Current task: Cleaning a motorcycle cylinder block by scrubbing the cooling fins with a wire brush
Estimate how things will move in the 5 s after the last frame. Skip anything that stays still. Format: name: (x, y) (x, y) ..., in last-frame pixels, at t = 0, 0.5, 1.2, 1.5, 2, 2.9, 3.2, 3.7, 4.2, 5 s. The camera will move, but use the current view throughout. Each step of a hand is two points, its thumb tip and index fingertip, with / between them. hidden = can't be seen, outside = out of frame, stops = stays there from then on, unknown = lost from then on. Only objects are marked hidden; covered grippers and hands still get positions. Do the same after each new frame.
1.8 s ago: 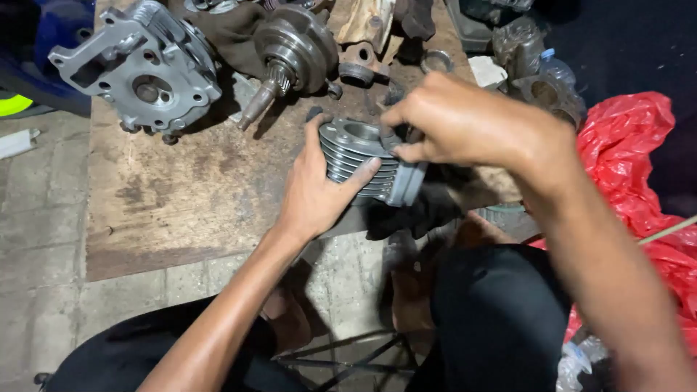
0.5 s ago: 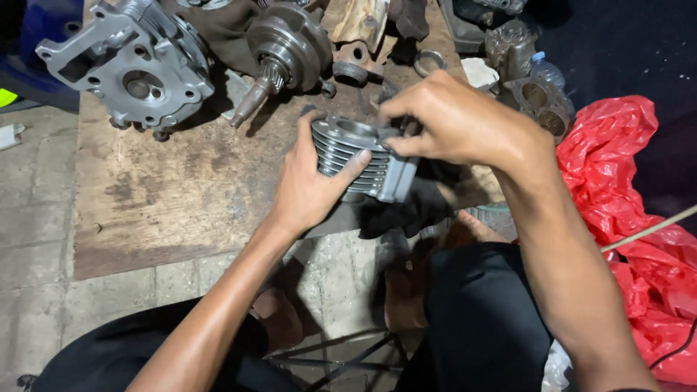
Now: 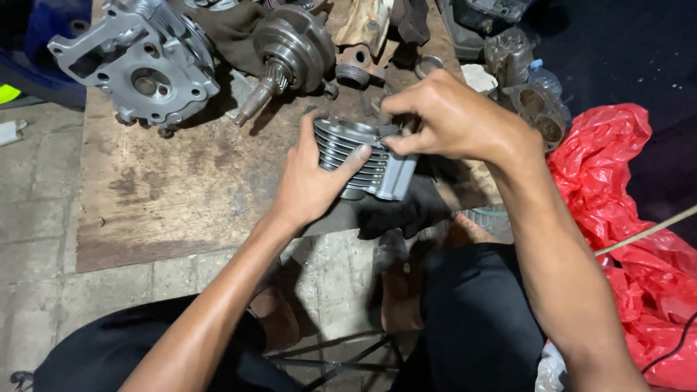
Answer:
small grey sandpaper scrap: (386, 131) (388, 132) (420, 96) (460, 79) (422, 164) (417, 115) (390, 128) (381, 128) (383, 131) (372, 130)
left hand: (367, 148)/(328, 115) (371, 152)/(332, 114) (372, 154)/(331, 115) (368, 149)/(330, 115) (370, 147)/(330, 111) (370, 152)/(318, 110) (372, 153)/(352, 116) (371, 153)/(353, 128) (371, 156)/(353, 130) (378, 170)/(358, 144)
right hand: (375, 154)/(418, 137) (391, 137)/(384, 128) (425, 99)/(422, 82) (453, 80)/(458, 89) (429, 178)/(420, 166) (416, 122)/(416, 103) (399, 133)/(387, 117) (391, 134)/(384, 119) (392, 139)/(380, 128) (381, 139)/(376, 126)

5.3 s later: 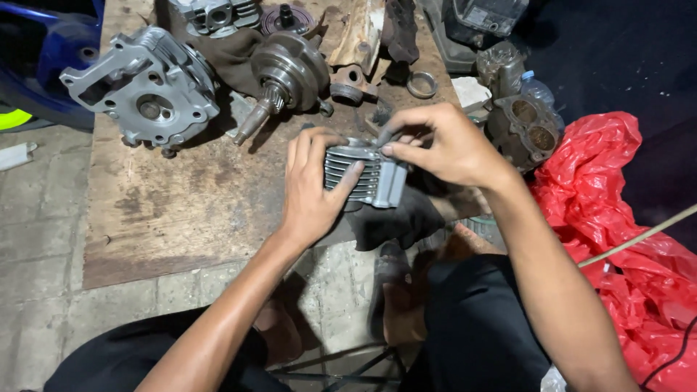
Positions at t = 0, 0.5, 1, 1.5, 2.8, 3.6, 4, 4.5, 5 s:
small grey sandpaper scrap: (381, 145) (375, 142) (382, 141) (376, 145) (397, 133) (383, 142) (381, 142) (385, 140) (380, 144)
right hand: (387, 147)/(378, 131) (377, 153)/(379, 146) (387, 142)/(379, 131) (383, 154)/(379, 147) (403, 130)/(390, 121) (380, 145)/(379, 130) (380, 144)/(378, 129) (384, 139)/(381, 130) (380, 143)/(370, 126)

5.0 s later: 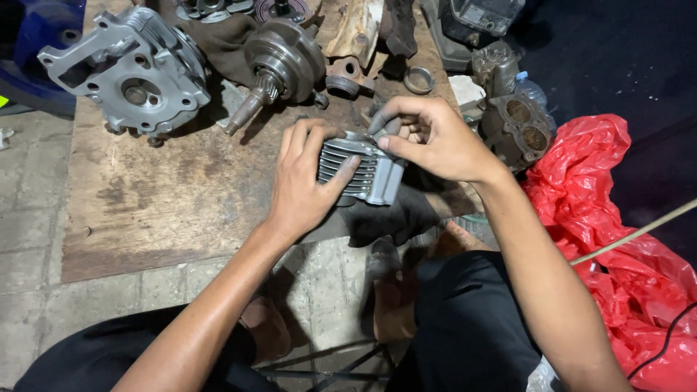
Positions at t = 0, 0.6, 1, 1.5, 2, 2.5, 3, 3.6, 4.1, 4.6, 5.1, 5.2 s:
small grey sandpaper scrap: (377, 137) (369, 140) (363, 148) (372, 142) (381, 119) (384, 127) (374, 139) stops
left hand: (356, 160)/(340, 140) (363, 163)/(341, 140) (376, 161)/(338, 140) (367, 176)/(335, 141) (367, 177)/(336, 141) (368, 178)/(337, 141) (368, 178)/(337, 140) (369, 178)/(338, 139) (370, 179)/(337, 142) (373, 170)/(334, 143) (369, 175)/(337, 139) (368, 176)/(335, 140)
right hand: (377, 137)/(367, 118) (371, 143)/(366, 121) (357, 150)/(356, 133) (369, 148)/(371, 129) (378, 122)/(382, 108) (379, 131)/(387, 109) (380, 139)/(375, 120) (379, 143)/(374, 129) (378, 150)/(368, 136) (378, 142)/(377, 141) (375, 140)/(358, 115) (375, 142)/(360, 133)

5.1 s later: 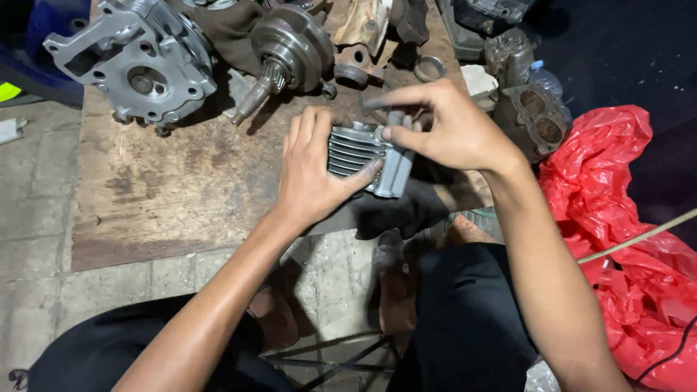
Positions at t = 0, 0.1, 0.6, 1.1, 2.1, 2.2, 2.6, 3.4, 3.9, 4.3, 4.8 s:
small grey sandpaper scrap: (381, 133) (378, 131) (373, 133) (370, 132) (373, 135) (371, 132) (373, 132) (374, 135) (373, 132) (364, 127) (402, 108)
right hand: (383, 131)/(366, 105) (382, 132)/(368, 124) (383, 134)/(371, 125) (380, 135)/(370, 129) (383, 137)/(371, 133) (380, 133)/(369, 131) (382, 135)/(369, 130) (382, 135)/(374, 130) (378, 134)/(369, 125) (366, 134)/(360, 124) (402, 110)/(405, 104)

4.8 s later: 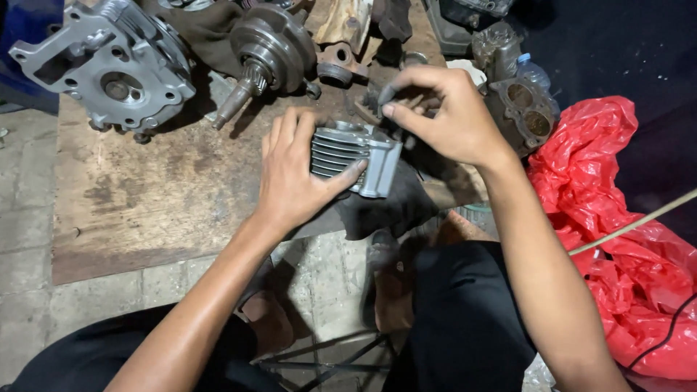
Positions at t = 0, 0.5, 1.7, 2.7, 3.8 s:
wire brush with grey handle: (376, 111) (376, 111) (413, 116) (465, 37) (389, 149)
small grey sandpaper scrap: (384, 107) (400, 119) hidden hidden hidden
left hand: (363, 160)/(324, 130) (360, 166)/(323, 130) (358, 168)/(327, 129) (359, 168)/(326, 130) (369, 182)/(315, 125)
right hand: (385, 108)/(388, 102) (407, 121)/(400, 108) (430, 136)/(430, 119) (482, 69)/(470, 111) (415, 207)/(413, 143)

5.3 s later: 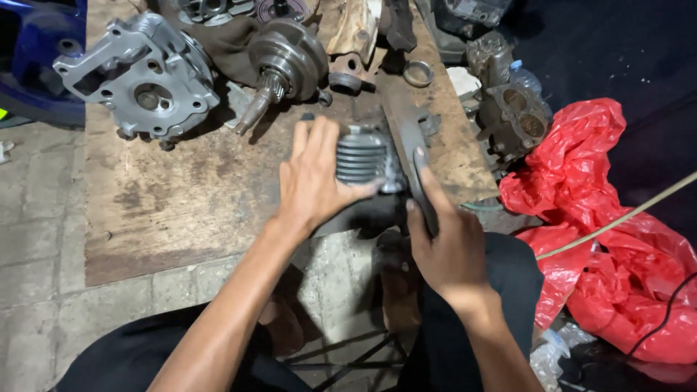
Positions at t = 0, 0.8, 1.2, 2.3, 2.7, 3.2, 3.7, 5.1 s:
wire brush with grey handle: (409, 147) (448, 187) (416, 137) (410, 149) (404, 137) (406, 161) (405, 160) (393, 108)
left hand: (373, 188)/(344, 139) (385, 176)/(339, 137) (346, 118)/(344, 140) (338, 111)/(340, 141) (337, 109)/(341, 137) (341, 106)/(338, 143) (342, 106)/(342, 130) (346, 110)/(344, 133)
right hand: (416, 205)/(418, 169) (449, 229)/(470, 182) (420, 184)/(433, 136) (416, 195)/(419, 155) (412, 196)/(412, 167) (408, 216)/(412, 181) (407, 214)/(413, 176) (395, 159)/(400, 123)

